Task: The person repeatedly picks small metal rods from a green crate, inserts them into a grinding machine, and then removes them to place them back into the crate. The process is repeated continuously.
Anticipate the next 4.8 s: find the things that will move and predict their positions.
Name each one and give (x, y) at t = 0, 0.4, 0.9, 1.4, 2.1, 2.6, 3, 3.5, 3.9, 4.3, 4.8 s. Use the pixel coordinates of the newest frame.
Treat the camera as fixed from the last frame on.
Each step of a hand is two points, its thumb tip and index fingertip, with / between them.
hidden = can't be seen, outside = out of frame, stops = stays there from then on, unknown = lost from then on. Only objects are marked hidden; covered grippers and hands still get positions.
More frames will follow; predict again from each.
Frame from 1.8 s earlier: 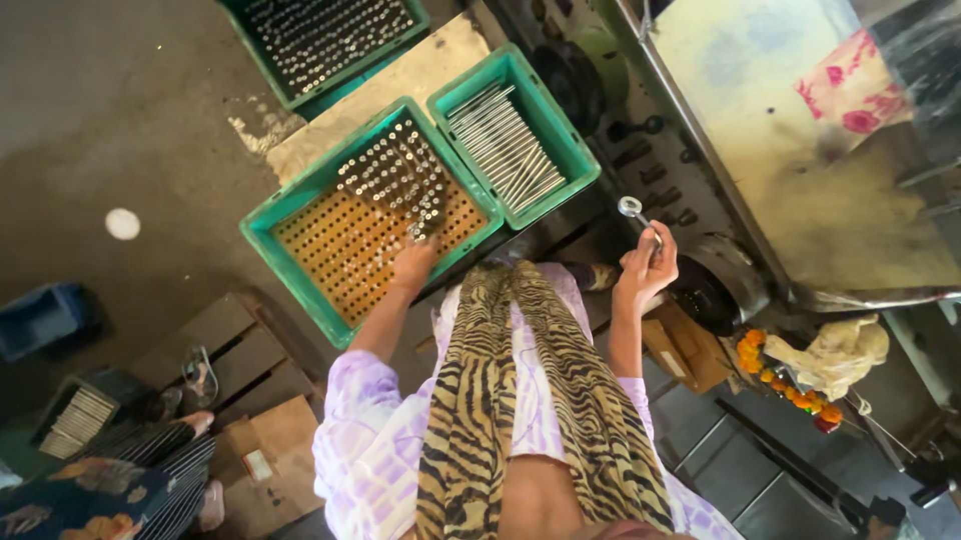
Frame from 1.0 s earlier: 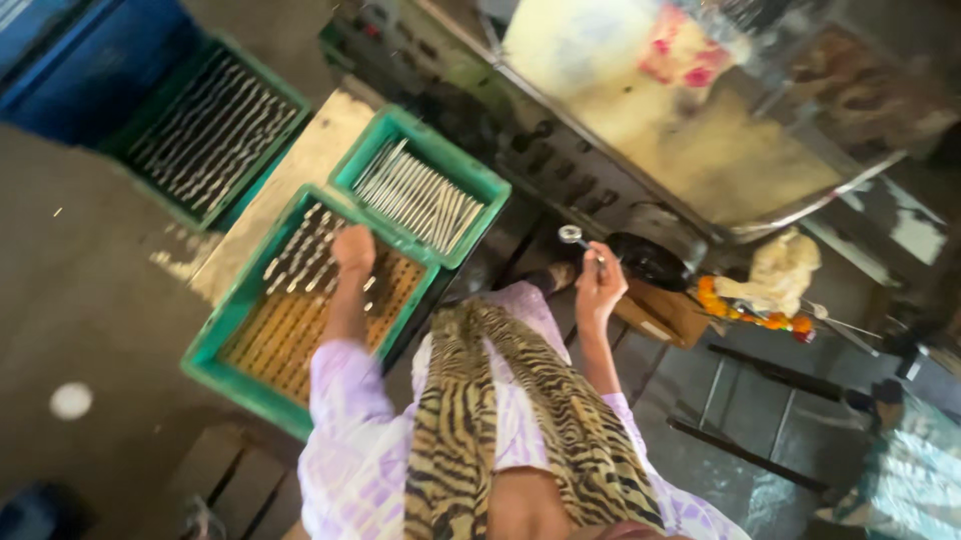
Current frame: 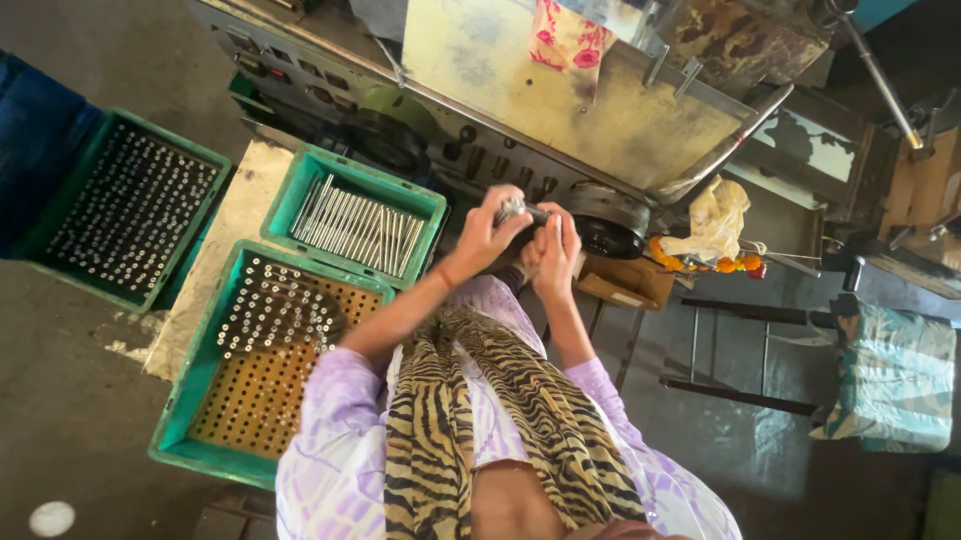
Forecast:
ring-shaped metal clamp with handle: (522, 212) (514, 193) (528, 186) (532, 206) (571, 177) hidden hidden hidden hidden outside outside
small steel rod: (506, 213) (498, 190) (514, 187) (519, 207) (564, 176) (627, 33) outside outside outside outside outside
long metal machine lever: (883, 83) (883, 83) (883, 83) (883, 83) (883, 83) (883, 83) (868, 83) (860, 87) (864, 83) stops
left hand: (523, 219)/(515, 193) (527, 195)/(517, 189) (544, 189)/(534, 189) (552, 209)/(538, 198) (596, 182)/(584, 170) outside outside outside outside outside outside
right hand: (550, 218)/(540, 214) (545, 209)/(540, 213) (556, 204)/(561, 194) (556, 219)/(561, 209) (593, 201)/(600, 184) (823, 84)/(827, 81) (923, 92)/(910, 118) (921, 108)/(897, 138) (927, 104)/(904, 134) (933, 103)/(910, 130) (931, 106)/(905, 136)

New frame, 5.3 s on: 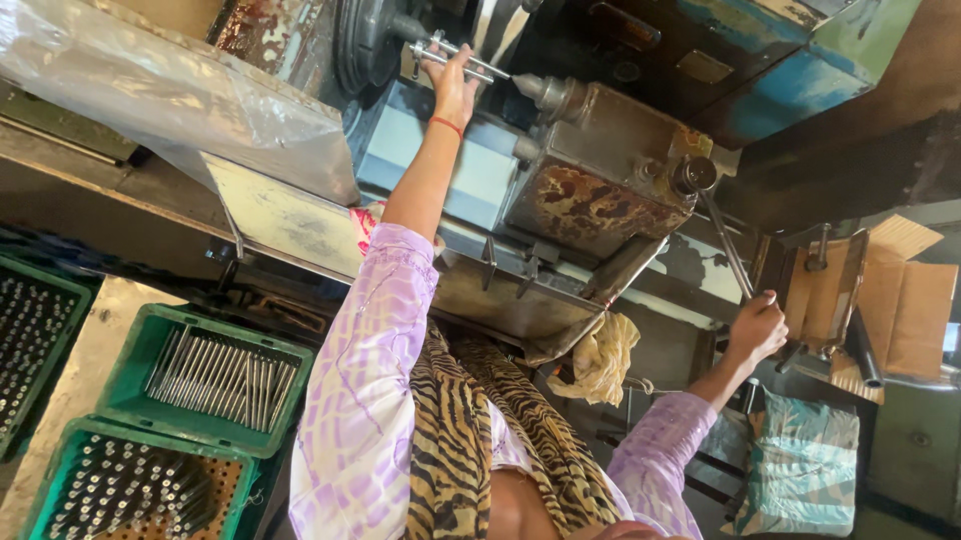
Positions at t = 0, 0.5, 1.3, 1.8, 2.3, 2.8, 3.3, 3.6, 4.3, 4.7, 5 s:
ring-shaped metal clamp with handle: (419, 51) (364, 151) (272, 316) (200, 390) (188, 420) (192, 422) (226, 417) (205, 426) (200, 424) (218, 417) (200, 423)
small steel rod: (453, 66) (443, 16) (270, 314) (201, 386) (190, 418) (205, 407) (289, 433) (216, 410) (217, 406) (279, 427) (248, 429)
long metal machine lever: (728, 245) (743, 260) stops
left hand: (471, 36)/(432, 25) (463, 2)/(450, 0) (292, 308)/(278, 318) (207, 368)/(212, 393) (191, 403)/(199, 423) (209, 392)/(221, 407) (229, 385)/(240, 394) (220, 397)/(228, 416) (217, 393)/(232, 407) (219, 392)/(238, 403) (216, 396)/(230, 410)
right hand: (781, 280)/(768, 299) (688, 362)/(678, 362) (425, 345)/(423, 340) (249, 371)/(246, 378) (235, 390)/(235, 399) (214, 395)/(238, 404) (198, 431)/(217, 426) (241, 407)/(246, 417) (218, 410)/(218, 408) (194, 432)/(199, 420) (222, 410)/(219, 409)

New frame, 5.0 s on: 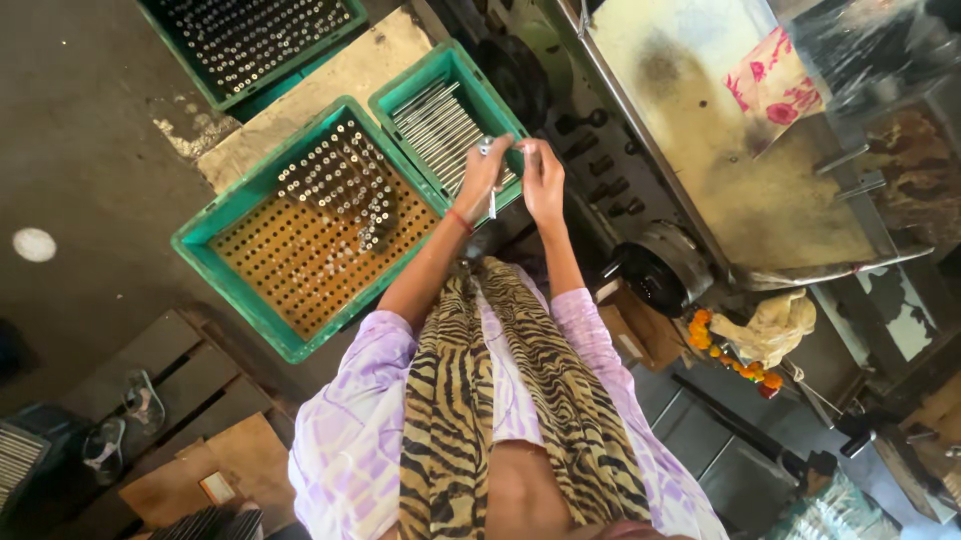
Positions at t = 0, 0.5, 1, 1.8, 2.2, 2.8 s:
ring-shaped metal clamp with handle: (494, 145) (504, 161) (548, 141) (600, 241) (594, 232) (613, 213)
small steel rod: (491, 186) (489, 204) (501, 205) (488, 191) stops
small steel rod: hidden hidden hidden hidden (414, 177) (593, 209)
left hand: (506, 136)/(504, 157) (514, 155)/(514, 178) (530, 170)/(526, 179) (404, 175)/(401, 178) (403, 149)/(405, 150) (612, 219)/(615, 199)
right hand: (525, 143)/(520, 143) (518, 170)/(526, 167) (558, 151)/(565, 149) (608, 250)/(614, 251) (605, 241)/(609, 240) (628, 236)/(628, 229)

